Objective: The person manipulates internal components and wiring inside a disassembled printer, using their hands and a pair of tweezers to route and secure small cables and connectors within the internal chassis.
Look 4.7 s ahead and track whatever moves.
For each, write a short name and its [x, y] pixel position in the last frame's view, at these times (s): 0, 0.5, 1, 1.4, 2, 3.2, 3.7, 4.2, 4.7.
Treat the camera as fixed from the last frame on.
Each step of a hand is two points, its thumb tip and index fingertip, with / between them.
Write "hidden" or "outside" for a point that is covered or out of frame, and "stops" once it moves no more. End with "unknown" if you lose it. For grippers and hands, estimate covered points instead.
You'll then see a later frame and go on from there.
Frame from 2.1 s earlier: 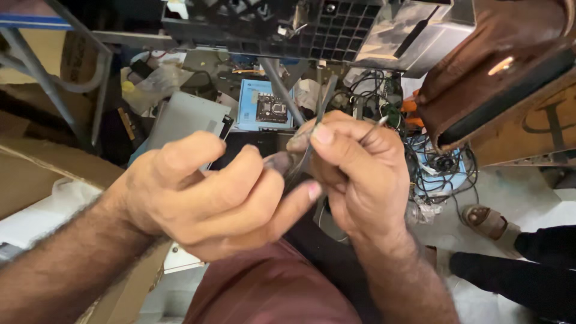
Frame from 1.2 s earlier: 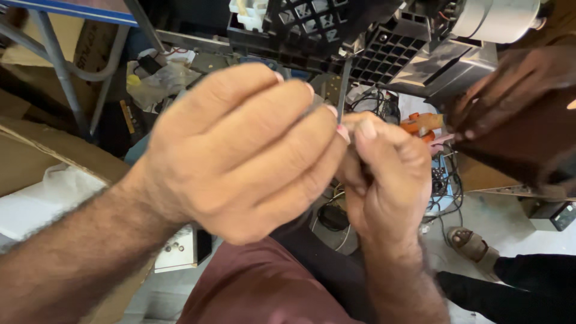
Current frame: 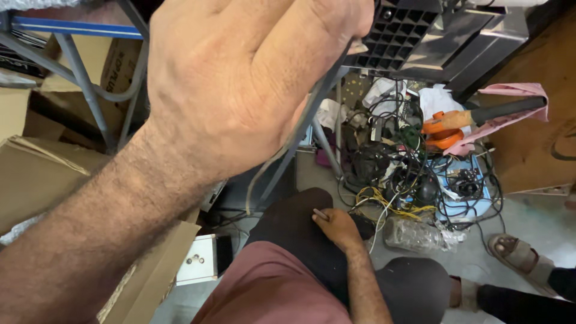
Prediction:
thin black drive belt loop: [301, 126] [315, 140] [333, 134] [334, 131] [322, 182] [292, 211] [289, 210] [253, 136] [265, 130]
metal tweezers: [321, 215] [319, 216] [319, 215] [318, 213] [323, 210] [382, 185] [386, 193] [514, 114] [502, 77]
disassembled black printer: [405, 36] [405, 36] [405, 36] [405, 36] [405, 36] [405, 36] [405, 36] [405, 36] outside
left hand: [311, 79]/[333, 48] [320, 67]/[345, 31] [315, 58]/[341, 24] [321, 59]/[353, 32] [331, 111]/[347, 93] [319, 188]/[314, 169] [332, 186]/[326, 167] [298, 76]/[280, 58] [308, 66]/[290, 50]
right hand: [313, 218]/[320, 223] [312, 219]/[319, 224] [312, 216]/[318, 221] [312, 215]/[316, 217] [317, 210]/[320, 213] [345, 173]/[349, 162] [346, 169]/[349, 163] [453, 78]/[537, 48] [446, 55]/[511, 27]

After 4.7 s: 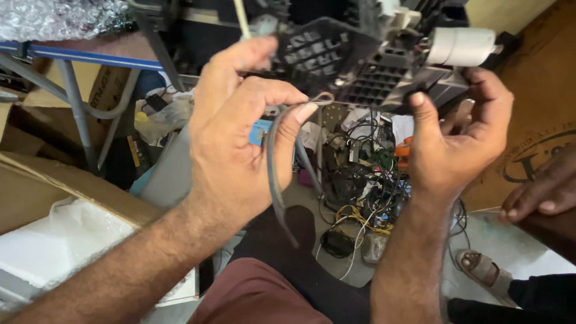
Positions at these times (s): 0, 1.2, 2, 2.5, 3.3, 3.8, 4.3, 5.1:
thin black drive belt loop: [272, 162] [292, 114] [299, 118] [295, 117] [285, 117] [288, 120] [305, 127] [295, 131]
metal tweezers: [462, 117] [459, 121] [462, 119] [461, 119] [457, 122] [463, 118] [438, 127] [415, 72]
disassembled black printer: [320, 45] [391, 53] [386, 53] [383, 49] [380, 42] [381, 43] [380, 40] [361, 25]
left hand: [309, 110]/[296, 97] [331, 54]/[327, 60] [339, 43]/[336, 53] [336, 55]/[337, 52] [342, 60]/[334, 64] [326, 45]/[328, 53] [330, 67]/[347, 65] [324, 71]/[324, 80]
right hand: [418, 96]/[467, 79] [424, 101]/[468, 85] [427, 98]/[469, 86] [429, 99]/[470, 87] [427, 103]/[470, 89] [430, 95]/[474, 85] [418, 86]/[443, 69] [405, 66]/[419, 55]

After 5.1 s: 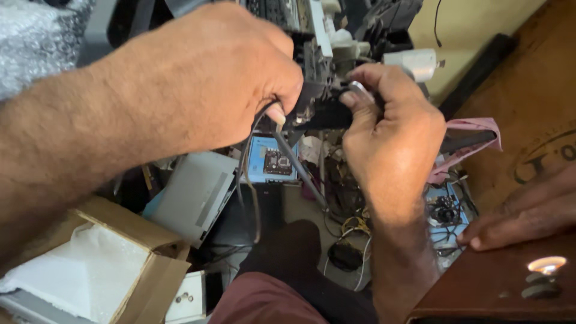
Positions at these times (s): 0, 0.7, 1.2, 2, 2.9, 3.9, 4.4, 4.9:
thin black drive belt loop: [246, 162] [275, 166] [305, 180] [314, 151] [311, 178] [298, 180] [298, 183] [292, 189]
metal tweezers: [362, 93] [399, 160] [364, 194] [334, 194] [329, 177] [320, 193] [325, 202] [320, 181]
disassembled black printer: [311, 50] [285, 16] [279, 28] stops
left hand: [267, 102]/[270, 111] [279, 125]/[279, 118] [304, 116]/[300, 107] [309, 163]/[304, 160] [298, 159]/[303, 144] [294, 150]/[292, 138] [305, 132]/[292, 131] [303, 134]/[291, 138]
right hand: [353, 87]/[361, 76] [372, 118]/[379, 114] [347, 153]/[358, 143] [317, 155]/[322, 138] [311, 138]/[320, 117] [316, 138]/[322, 126] [316, 154]/[325, 142] [305, 139]/[312, 118]

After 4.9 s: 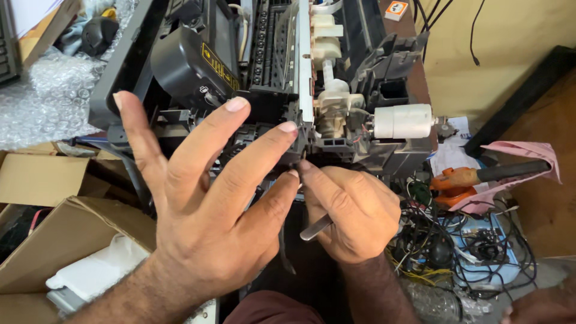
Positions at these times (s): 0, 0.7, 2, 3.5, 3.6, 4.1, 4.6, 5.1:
thin black drive belt loop: [283, 238] [295, 231] [300, 221] [294, 219] [294, 219] [297, 216] [296, 212] [299, 211]
metal tweezers: [317, 228] [314, 230] [331, 208] [320, 203] [319, 201] stops
left hand: [294, 182]/[282, 185] [289, 197]/[281, 190] [298, 186]/[290, 180] [291, 175]/[285, 171] [293, 170]/[288, 169] [293, 172]/[292, 160] [296, 172]/[292, 163] [291, 174]/[290, 165]
right hand: [306, 177]/[309, 161] [310, 176]/[312, 164] [326, 201]/[336, 203] [315, 189]/[321, 191] [314, 189]/[320, 190] [315, 190]/[319, 193] [313, 200]/[321, 202] [316, 196]/[317, 198]

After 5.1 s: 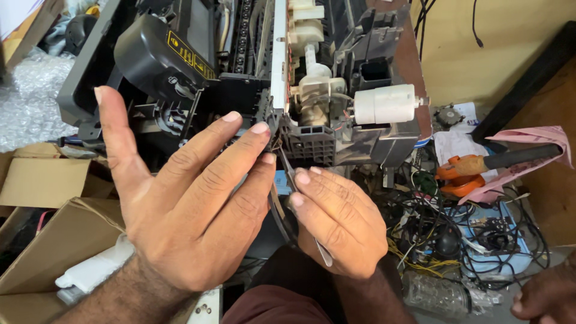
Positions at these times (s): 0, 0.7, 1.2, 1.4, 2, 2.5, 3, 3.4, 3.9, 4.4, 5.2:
thin black drive belt loop: [276, 205] [275, 205] [269, 217] [268, 218] [264, 224] [268, 223] [272, 218] stops
metal tweezers: [299, 196] [301, 193] [296, 193] [297, 197] [312, 188] [311, 187] [309, 191] [302, 201] [299, 204] [294, 204] [294, 206]
left hand: [266, 167]/[266, 157] [264, 164]/[263, 158] [266, 166]/[265, 164] [264, 168]/[264, 166] [266, 167]/[261, 160] [262, 162]/[258, 156] [261, 170]/[257, 157] [263, 174]/[257, 164] [267, 179]/[258, 166] [273, 184]/[253, 179] [267, 186]/[253, 178]
right hand: [300, 189]/[300, 191] [299, 188]/[303, 189] [298, 188]/[295, 186] [297, 188]/[296, 190] [315, 178]/[314, 178] [309, 180]/[311, 177] [312, 181]/[313, 181] [301, 190]/[305, 191] [293, 203]/[303, 199] [290, 207]/[299, 205] [287, 209]/[297, 202]

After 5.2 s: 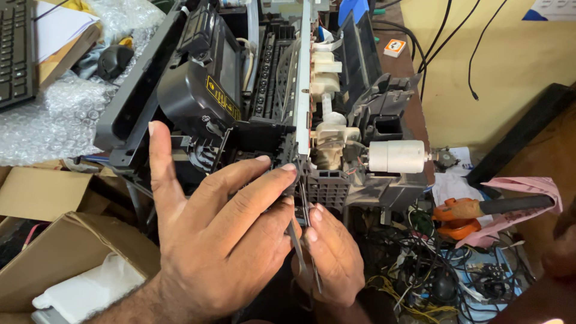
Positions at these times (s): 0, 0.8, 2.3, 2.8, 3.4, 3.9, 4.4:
thin black drive belt loop: [296, 241] [288, 244] [285, 252] [285, 251] [285, 245] [285, 244] [283, 250]
metal tweezers: [309, 229] [305, 209] [311, 224] [309, 223] [311, 225] [306, 225] [303, 226]
right hand: [302, 232]/[313, 226] [293, 222]/[303, 222] [309, 219]/[310, 217] [305, 217]/[309, 217] [309, 220]/[315, 219] [300, 224]/[307, 221] [291, 225]/[303, 220]

